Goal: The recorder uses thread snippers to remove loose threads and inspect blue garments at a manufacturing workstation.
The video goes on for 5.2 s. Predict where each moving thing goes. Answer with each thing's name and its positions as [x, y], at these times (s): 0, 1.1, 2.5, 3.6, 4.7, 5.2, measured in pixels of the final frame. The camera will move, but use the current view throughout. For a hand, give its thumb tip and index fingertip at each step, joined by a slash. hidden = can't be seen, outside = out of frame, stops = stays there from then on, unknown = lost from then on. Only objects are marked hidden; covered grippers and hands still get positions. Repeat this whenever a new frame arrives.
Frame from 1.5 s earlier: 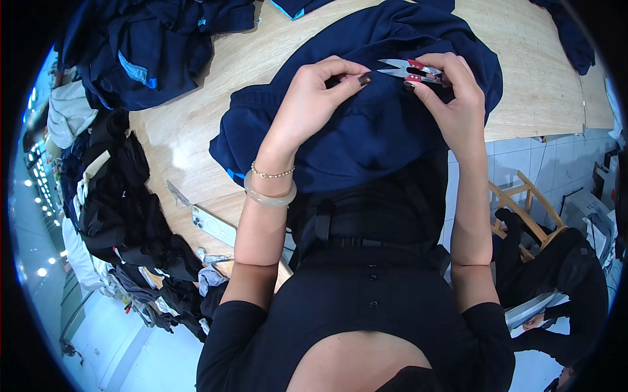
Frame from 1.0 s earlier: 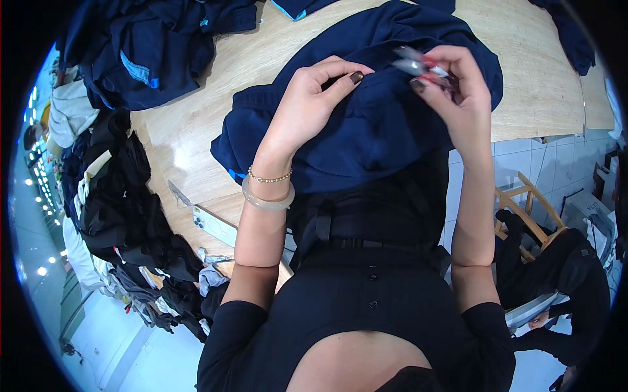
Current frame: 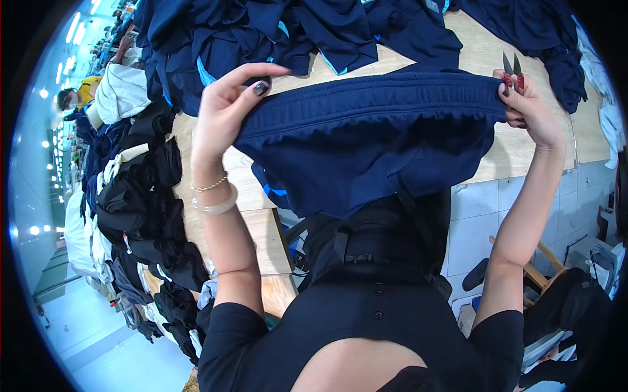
navy blue shorts: [365, 137] [378, 146] [376, 155] [383, 161] [379, 156] [379, 153]
red-handled thread snippers: [514, 77] [484, 164] [425, 124] [446, 137] [457, 141] [398, 161]
left hand: [264, 84]/[280, 72] [303, 161]/[298, 148] [353, 142]/[351, 111] [355, 143]/[364, 144] [358, 137]/[361, 142] [359, 133]/[366, 139]
right hand: [493, 84]/[482, 76] [473, 157]/[466, 138] [423, 124]/[413, 109] [437, 124]/[431, 118] [435, 140]/[432, 137] [391, 152]/[383, 138]

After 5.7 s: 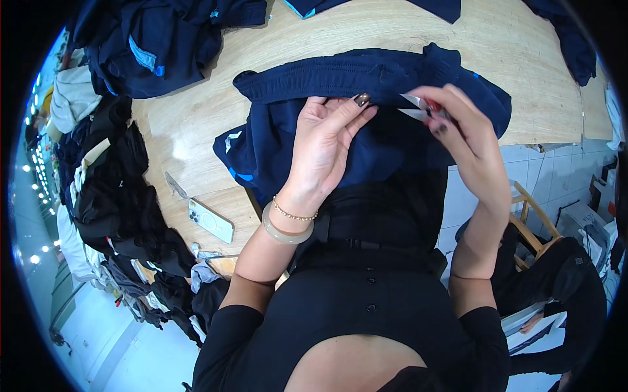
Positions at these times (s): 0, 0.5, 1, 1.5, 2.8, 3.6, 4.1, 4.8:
navy blue shorts: [365, 116] [362, 118] [363, 118] [364, 119] [361, 119] [355, 119] stops
red-handled thread snippers: [428, 110] [405, 88] [403, 89] [403, 87] [436, 79] [430, 77] [408, 81] [386, 96]
left hand: [352, 96]/[349, 92] [355, 104]/[350, 87] [357, 104]/[350, 87] [356, 104]/[351, 86] [364, 104]/[346, 80] [329, 80]/[328, 82] [341, 73]/[339, 75] [340, 75]/[340, 75]
right hand: [427, 127]/[417, 105] [407, 97]/[412, 81] [403, 96]/[409, 83] [404, 93]/[408, 81] [442, 78]/[433, 69] [428, 81]/[422, 72] [402, 93]/[412, 84] [390, 102]/[400, 95]

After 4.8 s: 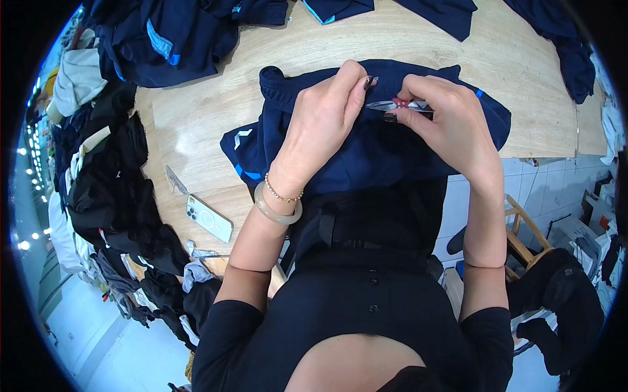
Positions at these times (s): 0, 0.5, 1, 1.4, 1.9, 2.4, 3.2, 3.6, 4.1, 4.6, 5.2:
red-handled thread snippers: [399, 106] [420, 101] [411, 105] [408, 104] [409, 96] [424, 94] [396, 100] [389, 101] [420, 89] [433, 101] [449, 109]
left hand: [359, 82]/[358, 82] [352, 112]/[376, 121] [357, 116]/[363, 115] [358, 115]/[363, 115] [357, 113]/[364, 116] [350, 113]/[355, 99] [348, 105]/[348, 101] [349, 101]/[351, 98] [362, 116]/[368, 111] [348, 112]/[377, 121] [341, 109]/[354, 120]
right hand: [403, 112]/[413, 106] [414, 112]/[422, 95] [409, 117]/[416, 95] [405, 117]/[413, 94] [408, 106]/[410, 86] [422, 102]/[423, 88] [396, 107]/[408, 98] [390, 108]/[396, 96] [415, 94]/[422, 90] [412, 111]/[420, 93] [406, 108]/[400, 104]

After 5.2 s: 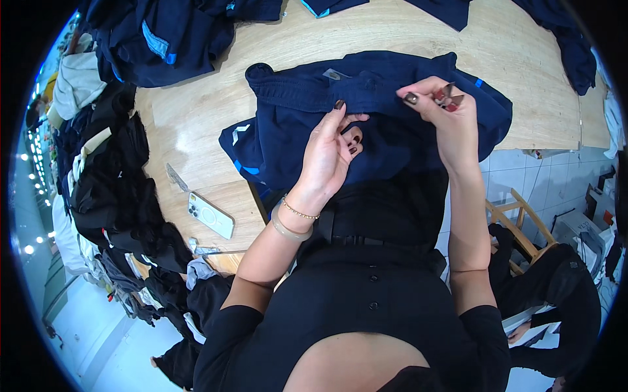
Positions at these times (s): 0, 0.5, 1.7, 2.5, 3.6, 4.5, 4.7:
red-handled thread snippers: [447, 99] [434, 97] [396, 103] [401, 105] [404, 90] [493, 105] [444, 113]
left hand: [339, 102]/[352, 112] [376, 116]/[369, 104] [360, 95]/[360, 93] [345, 107]/[346, 103] [345, 131]/[347, 130] [336, 101]/[357, 110] [336, 103]/[353, 112]
right hand: [404, 98]/[398, 95] [399, 95]/[397, 96] [400, 108]/[412, 101] [403, 111]/[416, 103] [409, 96]/[419, 85] [461, 90]/[451, 94] [409, 104]/[412, 88]

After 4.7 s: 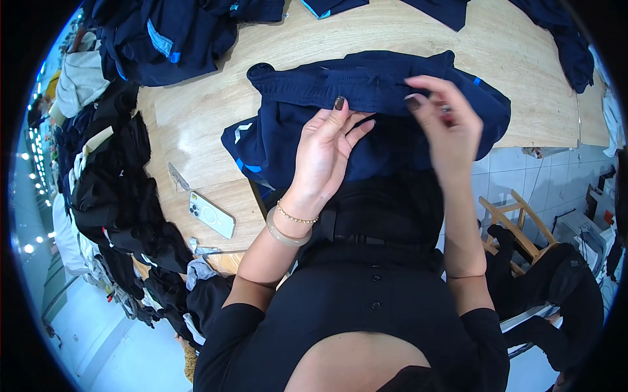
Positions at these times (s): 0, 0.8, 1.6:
red-handled thread snippers: [444, 110] [440, 114] [402, 90]
left hand: [338, 101]/[355, 110] [340, 101]/[348, 110] [338, 97]/[342, 108]
right hand: [410, 101]/[412, 85] [411, 100]/[413, 84] [395, 91]/[400, 85]

